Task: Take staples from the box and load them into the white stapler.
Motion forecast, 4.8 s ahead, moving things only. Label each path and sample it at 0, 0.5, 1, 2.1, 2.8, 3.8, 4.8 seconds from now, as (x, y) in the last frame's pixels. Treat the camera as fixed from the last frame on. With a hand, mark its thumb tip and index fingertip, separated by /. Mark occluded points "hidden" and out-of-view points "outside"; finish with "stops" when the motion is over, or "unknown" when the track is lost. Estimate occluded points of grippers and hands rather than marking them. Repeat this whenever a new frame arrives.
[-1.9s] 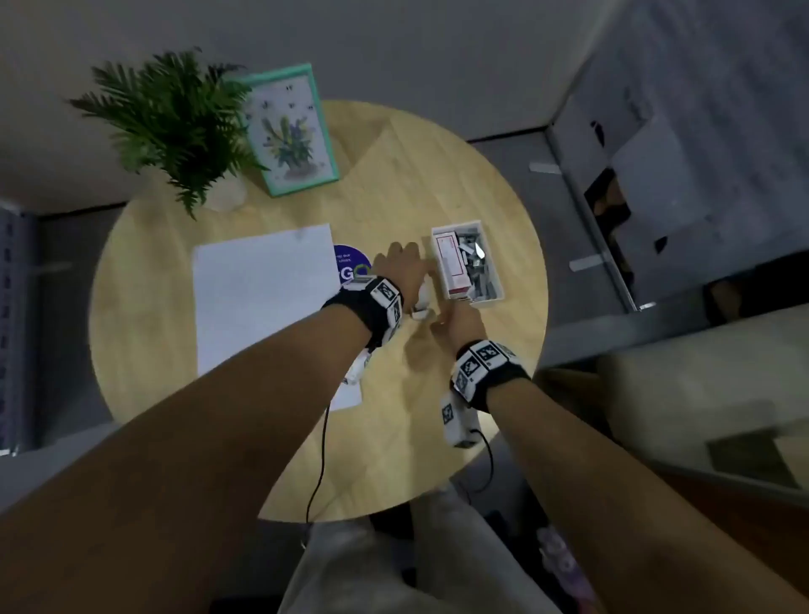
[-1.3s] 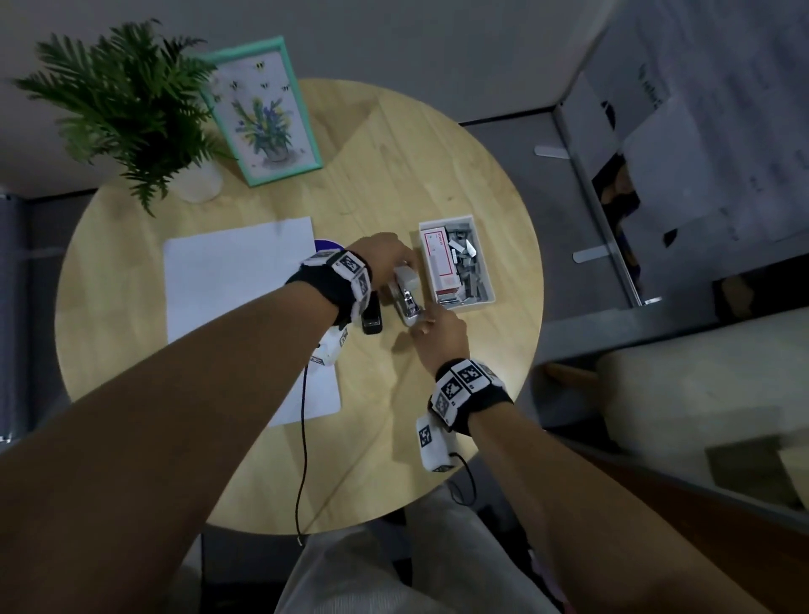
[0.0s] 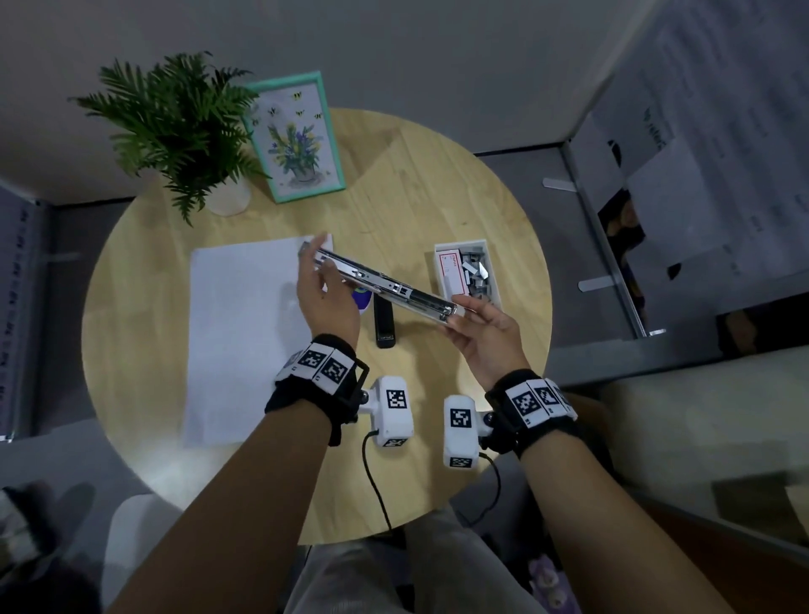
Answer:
white stapler: (386, 286) (377, 314) (359, 320) (353, 309) (354, 308) (358, 307) (393, 306)
left hand: (325, 261)/(327, 230) (394, 319)/(367, 283) (378, 323)/(344, 292) (377, 317)/(344, 285) (377, 312)/(343, 281) (349, 304)/(342, 280) (360, 323)/(371, 330)
right hand: (448, 323)/(453, 304) (476, 324)/(476, 316) (481, 302)/(498, 306) (403, 322)/(402, 311) (404, 321)/(401, 310) (419, 306)/(420, 301) (420, 281)/(412, 293)

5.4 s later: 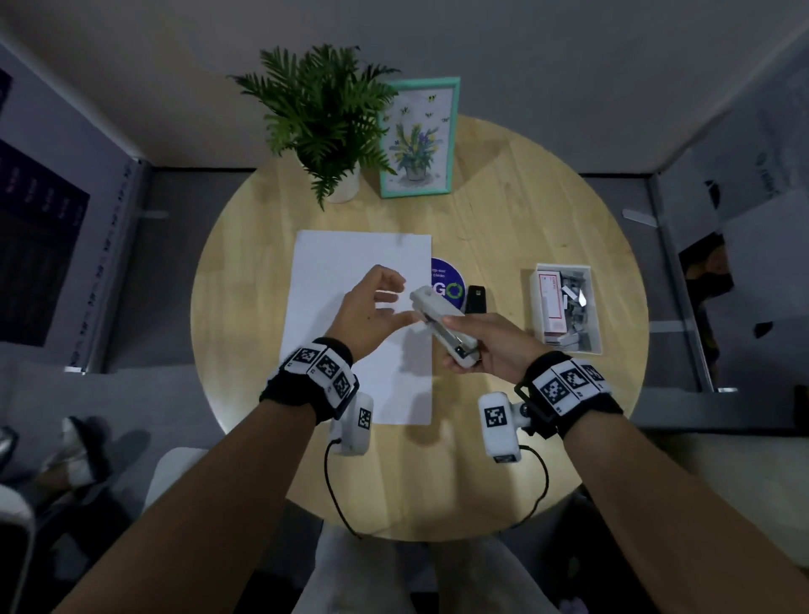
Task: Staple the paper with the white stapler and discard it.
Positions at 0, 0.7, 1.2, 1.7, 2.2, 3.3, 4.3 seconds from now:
white stapler: (444, 325) (377, 285) (382, 283) (385, 284) (389, 284) (380, 135) (400, 138)
white paper sheets: (358, 327) (358, 327) (354, 323) (357, 321) (352, 323) (324, 299) (330, 304)
left hand: (419, 314)/(402, 289) (303, 270)/(301, 253) (343, 254)/(328, 260) (343, 254)/(309, 238) (319, 244)/(319, 246) (335, 267)/(333, 262) (348, 271)/(344, 267)
right hand: (440, 319)/(437, 331) (364, 290)/(376, 300) (370, 285)/(380, 297) (372, 287)/(381, 297) (374, 286)/(380, 295) (355, 93)/(370, 118) (377, 108)/(370, 147)

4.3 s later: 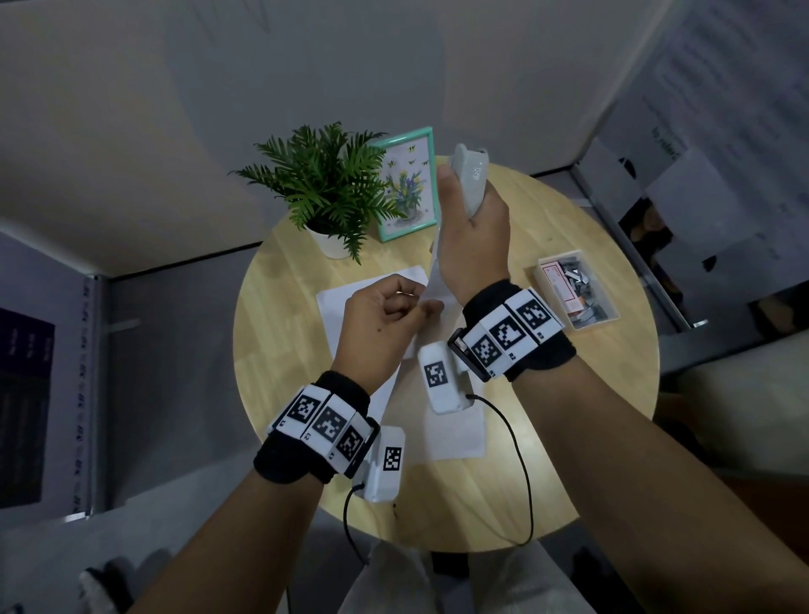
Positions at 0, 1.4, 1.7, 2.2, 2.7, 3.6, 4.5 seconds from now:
white stapler: (468, 184) (489, 224) (506, 244) (485, 252) (487, 249) (557, 289) hidden
white paper sheets: (427, 335) (395, 343) (400, 339) (408, 342) (411, 338) (465, 299) (427, 298)
left hand: (436, 303)/(430, 300) (382, 278)/(388, 277) (372, 278)/(385, 288) (394, 276)/(403, 282) (394, 273)/(405, 281) (385, 269)/(381, 269) (346, 292)/(349, 286)
right hand: (443, 165)/(443, 196) (427, 250)/(443, 228) (457, 240)/(449, 250) (426, 270)/(452, 260) (432, 257)/(450, 248) (548, 290)/(558, 290) (478, 284)/(477, 303)

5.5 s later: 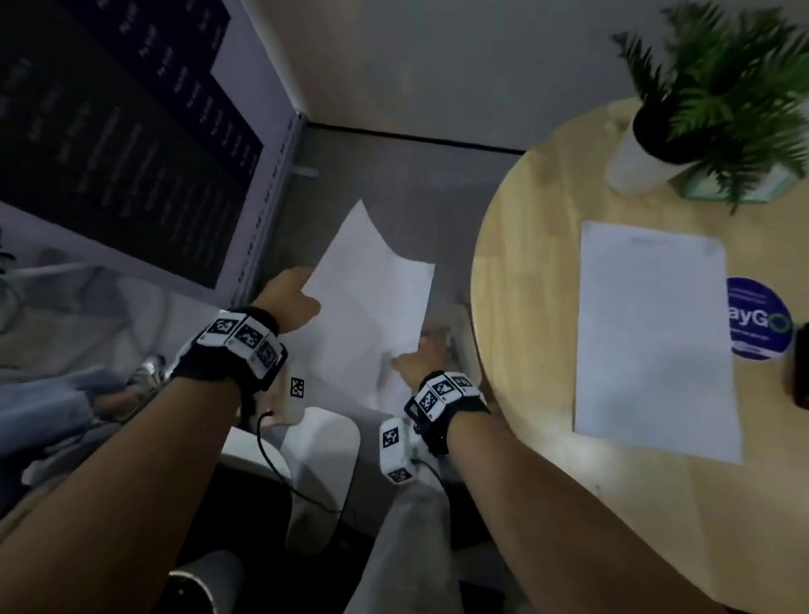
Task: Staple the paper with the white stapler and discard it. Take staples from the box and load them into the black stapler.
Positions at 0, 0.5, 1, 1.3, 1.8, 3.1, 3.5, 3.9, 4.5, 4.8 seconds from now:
black stapler: (801, 366) (801, 366) (801, 366) (801, 366) (801, 366) outside outside outside (801, 358) (796, 353)
white paper sheets: (360, 310) (438, 354) (442, 342) hidden hidden hidden hidden hidden hidden hidden
left hand: (313, 305)/(311, 278) (409, 327)/(402, 318) (417, 315)/(406, 304) (413, 280)/(419, 280) (712, 297)/(733, 299) outside outside outside/(786, 288) outside outside

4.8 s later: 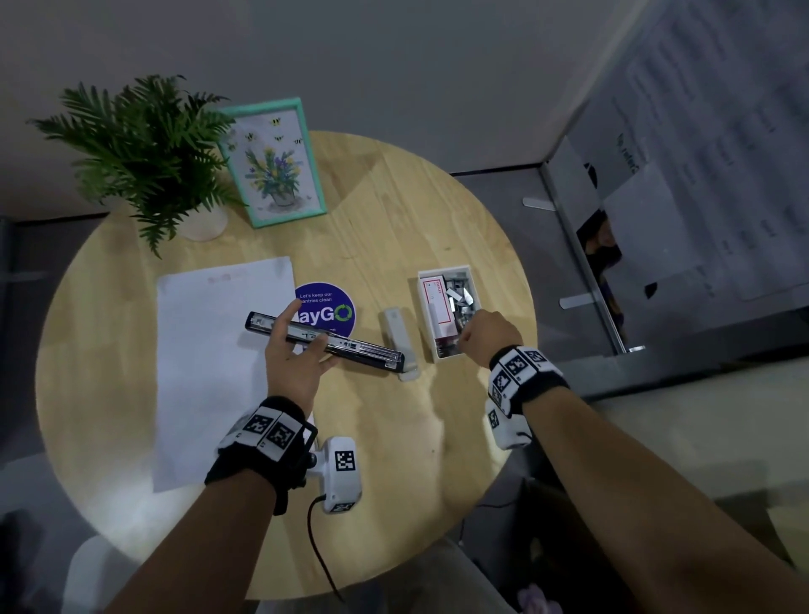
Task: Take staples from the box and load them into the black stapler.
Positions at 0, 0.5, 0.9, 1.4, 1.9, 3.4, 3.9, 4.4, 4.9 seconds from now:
strip of staples: hidden hidden hidden hidden hidden hidden (428, 303) (390, 336) (375, 339)
left hand: (327, 337)/(306, 302) (327, 333)/(305, 299) (328, 327)/(305, 292) (329, 327)/(308, 293) (330, 326)/(307, 292) (333, 327)/(310, 293) (335, 327)/(309, 294) (323, 332)/(296, 295) (319, 337)/(288, 301)
right hand: (463, 340)/(468, 341) (463, 341)/(464, 348) (473, 328)/(470, 337) (465, 340)/(464, 340) (460, 340)/(459, 344) (485, 332)/(473, 337) (444, 310)/(444, 310) (402, 336)/(401, 321) (387, 342)/(386, 329)

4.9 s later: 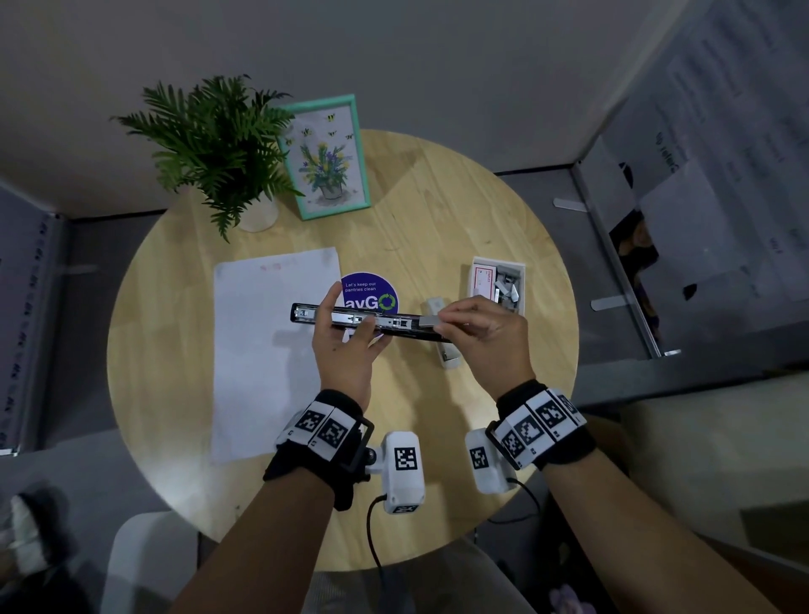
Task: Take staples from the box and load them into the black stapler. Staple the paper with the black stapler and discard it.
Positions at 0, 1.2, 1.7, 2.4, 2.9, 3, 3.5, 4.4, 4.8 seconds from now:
black stapler: (373, 323) (373, 319) (374, 317) (374, 306) (391, 297) (393, 296) (411, 299) (361, 320) (291, 326)
left hand: (374, 319)/(346, 284) (371, 316)/(342, 284) (372, 314)/(343, 282) (372, 304)/(324, 272) (362, 297)/(358, 253) (361, 301)/(366, 256) (377, 311)/(397, 318) (334, 296)/(335, 301) (247, 288)/(261, 295)
right hand: (440, 325)/(439, 312) (433, 320)/(432, 315) (426, 329)/(416, 314) (433, 307)/(446, 294) (437, 300)/(437, 286) (436, 298)/(434, 284) (439, 289)/(429, 298) (369, 320)/(365, 316) (272, 345)/(277, 331)

